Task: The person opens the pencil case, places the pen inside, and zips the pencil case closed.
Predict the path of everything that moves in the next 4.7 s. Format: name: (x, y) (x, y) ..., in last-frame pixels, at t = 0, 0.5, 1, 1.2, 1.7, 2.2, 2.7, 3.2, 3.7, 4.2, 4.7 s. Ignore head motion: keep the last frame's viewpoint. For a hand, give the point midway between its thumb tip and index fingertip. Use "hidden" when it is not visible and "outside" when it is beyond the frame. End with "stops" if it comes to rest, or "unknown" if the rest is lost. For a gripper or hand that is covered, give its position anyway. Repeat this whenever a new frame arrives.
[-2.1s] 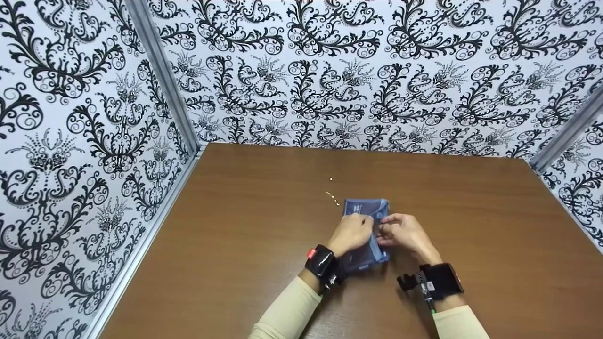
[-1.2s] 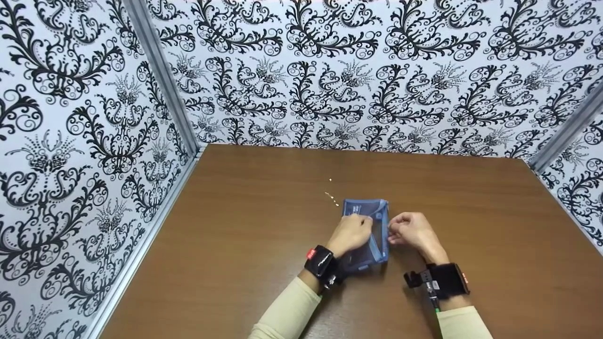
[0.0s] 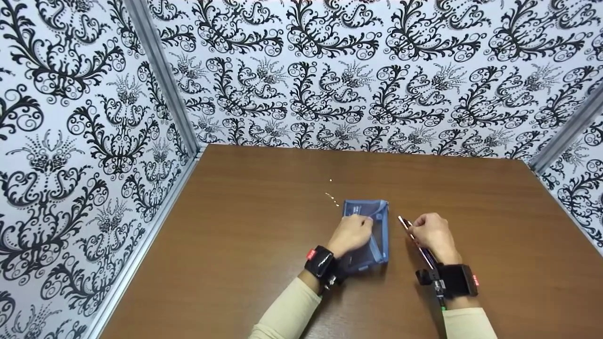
right hand: (413, 235) (417, 239) (418, 241) (419, 242) (419, 244) (419, 246) (415, 249) (414, 249) (413, 248) (411, 246) (409, 241)

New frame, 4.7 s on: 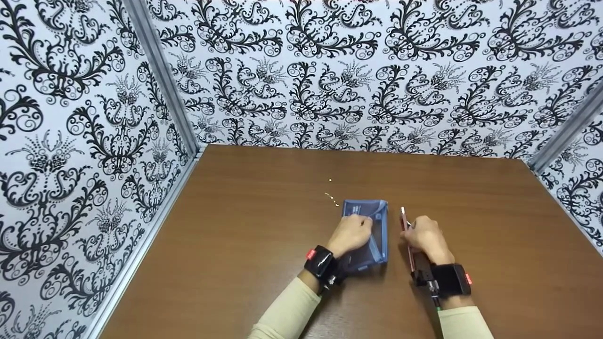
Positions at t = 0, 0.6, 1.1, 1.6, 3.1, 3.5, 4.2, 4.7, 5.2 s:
red pencil with white tip: (409, 244) (406, 241) (404, 236) (401, 232) (404, 225) (405, 222) stops
right hand: (408, 240) (406, 235) (405, 230) (405, 224) (410, 216) stops

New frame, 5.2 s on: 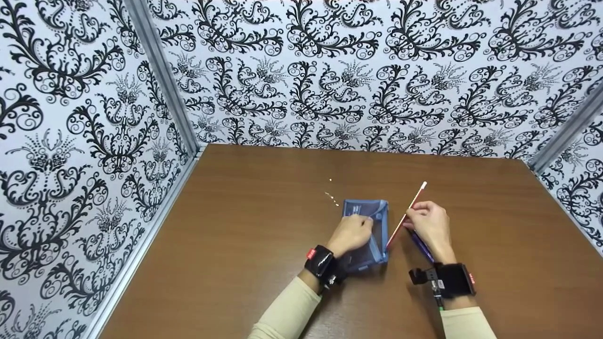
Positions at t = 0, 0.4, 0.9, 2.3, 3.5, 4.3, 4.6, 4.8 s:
red pencil with white tip: (405, 218) (402, 217) (399, 217) (394, 219) (390, 221) (387, 223) (383, 225) (381, 226)
right hand: (413, 212) (409, 213) (407, 213) (400, 216) (394, 220) (392, 223) (388, 224) (386, 226)

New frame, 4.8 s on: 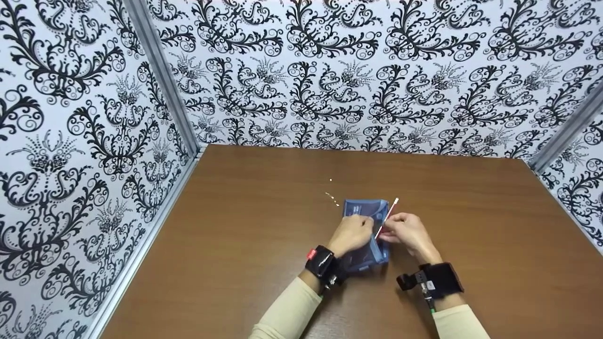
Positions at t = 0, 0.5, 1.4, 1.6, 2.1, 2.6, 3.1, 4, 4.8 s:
right hand: (386, 226) (380, 229) (376, 231) (375, 232) (374, 233) (377, 232) (391, 233) (417, 237) (426, 248)

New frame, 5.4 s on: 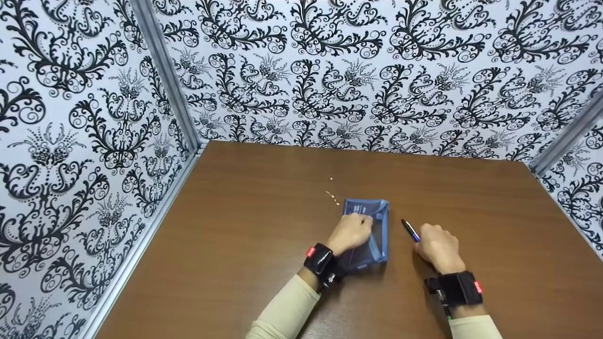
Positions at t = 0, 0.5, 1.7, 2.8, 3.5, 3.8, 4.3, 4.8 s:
blue and black pen: (419, 242) (419, 242) (424, 218) (419, 213) (417, 212) (415, 212) stops
right hand: (424, 248) (425, 247) (427, 226) (422, 217) (419, 216) (418, 216) stops

